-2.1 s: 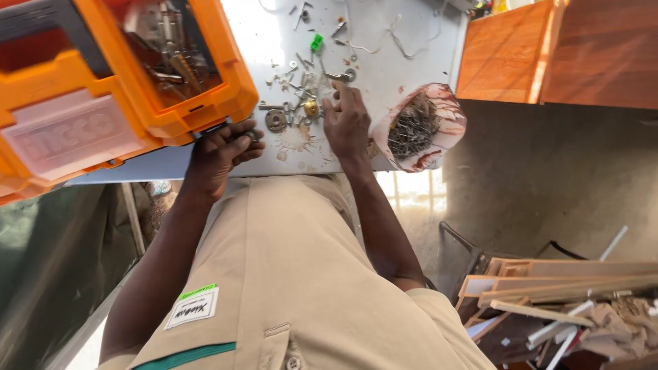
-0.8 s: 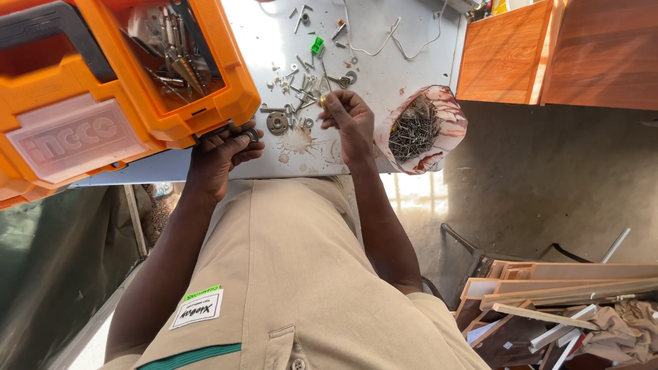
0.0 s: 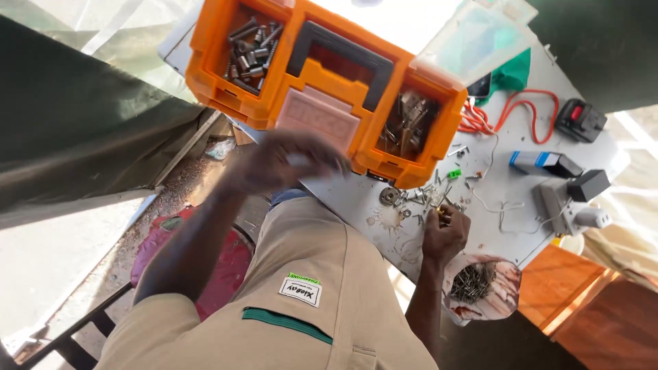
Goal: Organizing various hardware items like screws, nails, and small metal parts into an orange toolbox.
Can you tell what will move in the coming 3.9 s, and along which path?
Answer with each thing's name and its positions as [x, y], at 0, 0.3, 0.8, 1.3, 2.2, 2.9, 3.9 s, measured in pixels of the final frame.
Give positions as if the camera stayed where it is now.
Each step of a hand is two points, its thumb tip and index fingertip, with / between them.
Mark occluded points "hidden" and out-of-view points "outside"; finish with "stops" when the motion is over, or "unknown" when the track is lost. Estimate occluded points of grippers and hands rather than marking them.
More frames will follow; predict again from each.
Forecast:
small translucent toolbox lid: [317, 120] [317, 120] [317, 120] [320, 123] [318, 99] [306, 89] [306, 89]
bunch of dark metal nuts and washers: [295, 82] [244, 20] [246, 29] stops
left hand: [331, 169]/[343, 159] [249, 25]/[235, 12] [309, 118]/[302, 92] [311, 136]/[325, 116] [315, 96]/[335, 89] [389, 215]/[397, 212] [393, 200]/[397, 189]
right hand: [436, 211]/[444, 207] [429, 208]/[438, 203] [434, 212]/[443, 208] [439, 215]/[447, 211] [443, 216]/[452, 212] [437, 215]/[452, 213] [455, 235]/[459, 226]

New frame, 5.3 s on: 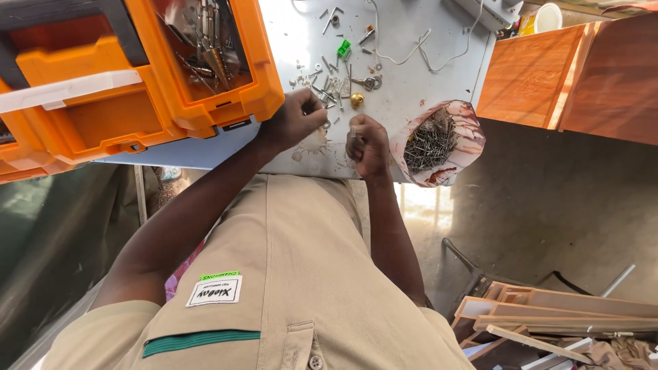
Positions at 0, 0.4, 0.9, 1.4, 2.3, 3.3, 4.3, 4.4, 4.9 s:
handful of screws: hidden hidden hidden hidden hidden [338, 126] [279, 127] [278, 127] [285, 120]
left hand: [324, 112]/[315, 115] [327, 127]/[323, 122] [313, 126]/[311, 127] [309, 145]/[307, 141] [261, 131]/[264, 130] [290, 114]/[307, 123] [279, 103]/[292, 112] [280, 103]/[292, 112] [281, 92]/[308, 101]
right hand: [356, 128]/[354, 131] [347, 109]/[331, 128] [335, 118]/[338, 121] [341, 110]/[343, 116] [344, 121]/[340, 125] [339, 123]/[333, 120] [327, 78]/[325, 71] [327, 78]/[325, 73] [322, 91]/[319, 88]

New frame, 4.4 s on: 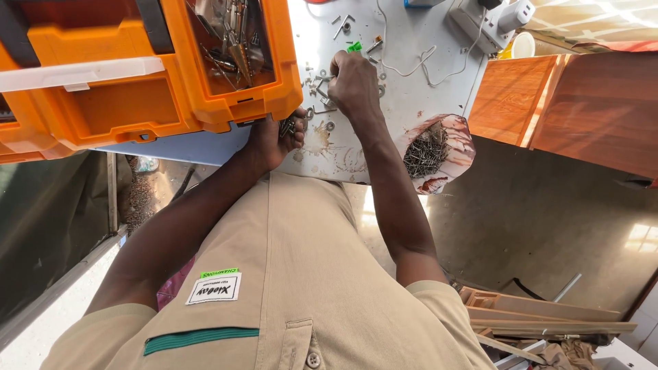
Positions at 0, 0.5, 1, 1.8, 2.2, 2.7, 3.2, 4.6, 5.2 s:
handful of screws: [287, 126] [294, 120] [291, 127] [296, 142] [295, 142] [297, 139] [308, 128] [297, 133] [295, 131]
left hand: [290, 103]/[301, 113] [294, 92]/[318, 103] [293, 102]/[303, 113] [308, 122]/[312, 133] [307, 119]/[313, 132] [308, 117]/[316, 131] [316, 107]/[333, 121] [306, 108]/[313, 125] [303, 103]/[302, 126]
right hand: [335, 82]/[334, 77] [335, 95]/[333, 92] [340, 101]/[339, 92] [349, 102]/[347, 99] [343, 121]/[354, 107] [346, 110]/[352, 112] [327, 121]/[328, 115] [331, 94]/[338, 102] [353, 99]/[349, 104]

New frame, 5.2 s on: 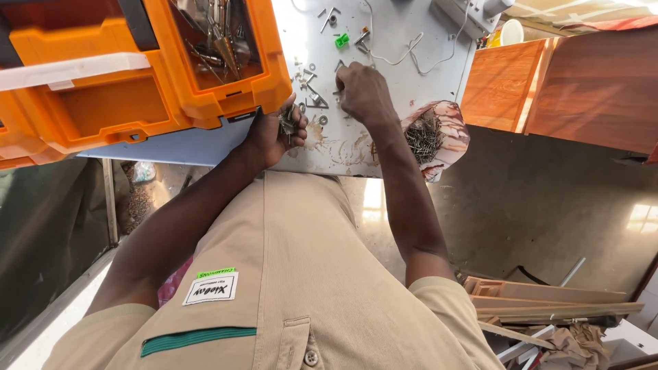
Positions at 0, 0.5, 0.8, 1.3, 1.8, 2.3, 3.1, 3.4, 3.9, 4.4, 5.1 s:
left hand: [295, 95]/[295, 118] [300, 95]/[307, 116] [293, 90]/[289, 119] [288, 101]/[280, 121] [287, 95]/[303, 109] [277, 91]/[298, 107] [287, 104]/[294, 114] [290, 97]/[301, 110] [288, 101]/[291, 114] [290, 99]/[302, 112] [281, 98]/[287, 116]
right hand: [345, 89]/[341, 94] [351, 106]/[348, 98] [347, 105]/[348, 98] [341, 68]/[340, 62] [309, 83]/[315, 81] [300, 96]/[303, 95] [337, 66]/[339, 68] [309, 98]/[309, 96] [365, 52]/[370, 47] [340, 80]/[348, 83] [323, 10]/[328, 4]

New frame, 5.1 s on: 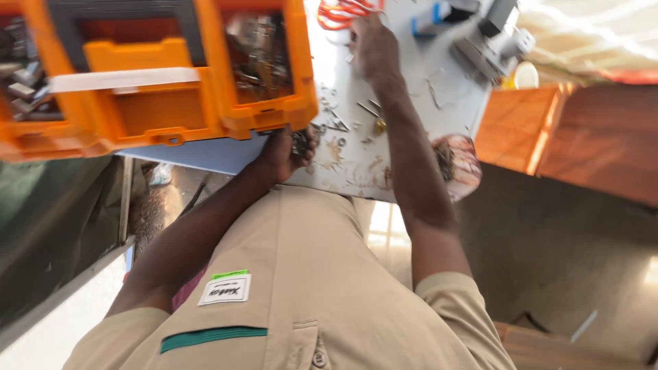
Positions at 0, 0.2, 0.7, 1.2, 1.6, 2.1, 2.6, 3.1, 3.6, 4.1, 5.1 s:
handful of screws: [299, 144] [300, 142] [298, 158] [261, 146] [225, 135] [169, 117] stops
short silver metal pin: [385, 70] [385, 70] [385, 70] [385, 70] [385, 70] [385, 70] [385, 70] [385, 74] [382, 92] [345, 136] [302, 149]
left hand: [304, 119]/[308, 136] [303, 122]/[310, 134] [312, 136]/[302, 153] [218, 105]/[171, 128] [205, 104]/[176, 111] [145, 111]/[143, 110] [175, 118]/[172, 118] [249, 165]/[234, 178] [313, 176]/[301, 184] [349, 149]/[337, 148] [314, 157]/[316, 147]
right hand: [350, 45]/[356, 41] [348, 56]/[350, 57] [327, 130]/[333, 126] [319, 132]/[326, 133] [350, 138]/[358, 140] [338, 137]/[346, 137] [341, 138]/[348, 136] [383, 81]/[390, 68] [373, 95]/[372, 91] [347, 138]/[354, 132] [336, 153]/[334, 147]

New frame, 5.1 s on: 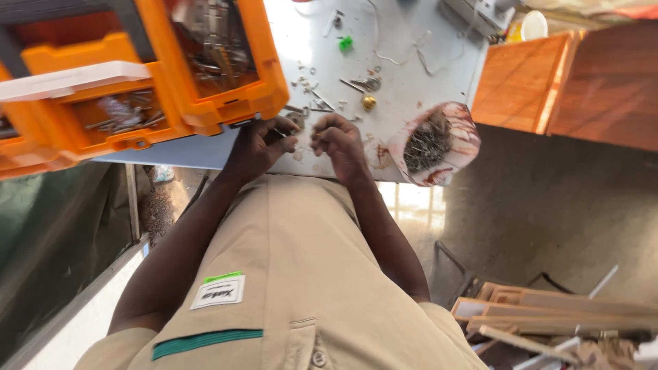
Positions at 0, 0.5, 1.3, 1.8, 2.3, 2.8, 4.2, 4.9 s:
short silver metal pin: [283, 134] [166, 223] [81, 162] [15, 114] [77, 120] [256, 142] hidden hidden
left hand: [295, 141]/[297, 130] [215, 209]/[215, 197] outside [32, 101]/[12, 89] [118, 114]/[99, 99] [237, 147]/[232, 136] [125, 120]/[127, 124] [230, 79]/[198, 84]
right hand: [320, 135]/[318, 129] [303, 128]/[300, 123] [306, 134]/[299, 132] [311, 132]/[305, 130] [306, 129]/[299, 129] [303, 133]/[302, 129] [305, 132]/[298, 133] [316, 135]/[309, 134]

